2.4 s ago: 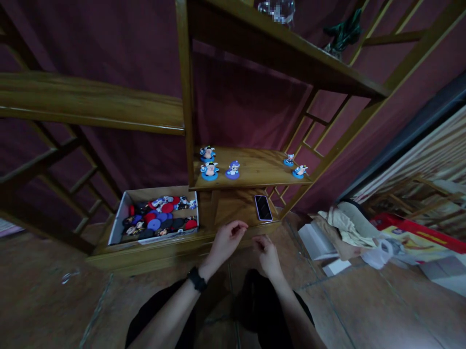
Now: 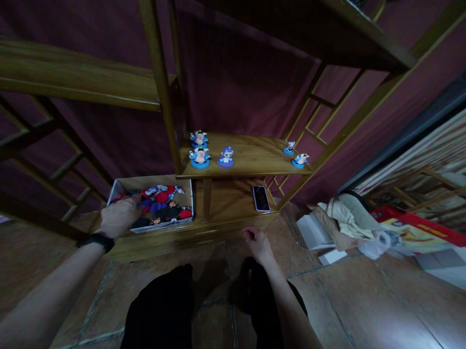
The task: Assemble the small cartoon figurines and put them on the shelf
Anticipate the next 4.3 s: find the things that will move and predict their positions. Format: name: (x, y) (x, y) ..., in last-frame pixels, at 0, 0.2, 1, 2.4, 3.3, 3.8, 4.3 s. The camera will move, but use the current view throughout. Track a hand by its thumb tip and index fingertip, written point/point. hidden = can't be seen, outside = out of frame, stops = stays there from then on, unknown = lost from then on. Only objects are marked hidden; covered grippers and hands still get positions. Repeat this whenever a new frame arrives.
small purple cartoon figurine with round base: hidden (171, 208) (242, 225) (254, 221) stops
left hand: (148, 205)/(142, 203) (175, 205)/(168, 208) (241, 221)/(241, 222) (253, 226)/(252, 226) stops
right hand: (248, 234)/(242, 232) (246, 233)/(240, 230) (242, 235)/(240, 225) (258, 221)/(260, 217) stops

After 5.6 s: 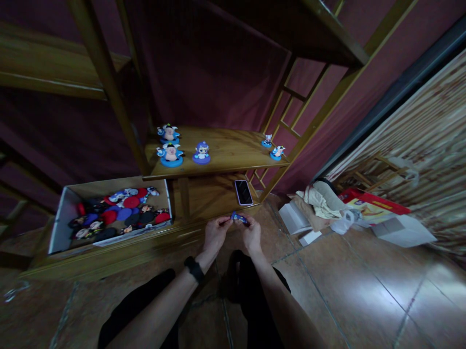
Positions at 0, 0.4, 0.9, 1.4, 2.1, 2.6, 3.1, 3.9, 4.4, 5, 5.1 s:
small purple cartoon figurine with round base: (240, 218) (234, 221) (234, 219) (231, 217) (231, 220) (230, 221) (234, 218) stops

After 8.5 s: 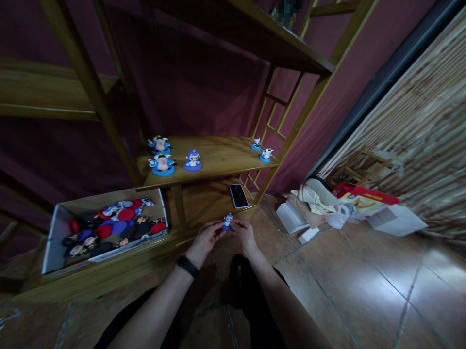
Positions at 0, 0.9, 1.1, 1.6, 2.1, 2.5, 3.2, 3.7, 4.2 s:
small purple cartoon figurine with round base: (228, 221) (210, 233) (211, 244) (217, 249) (219, 247) stops
left hand: (225, 224)/(222, 222) (211, 245)/(208, 235) (213, 254)/(209, 245) (223, 262)/(216, 255) (224, 260)/(216, 252) (225, 257)/(217, 251) (223, 257)/(217, 250) (222, 255)/(216, 250) (216, 253)/(212, 251)
right hand: (231, 223)/(231, 223) (217, 238)/(218, 237) (218, 247)/(218, 245) (225, 252)/(226, 250) (223, 250)/(227, 248) (223, 247)/(227, 246) (224, 246)/(228, 244) (225, 245)/(226, 243) (223, 246)/(224, 244)

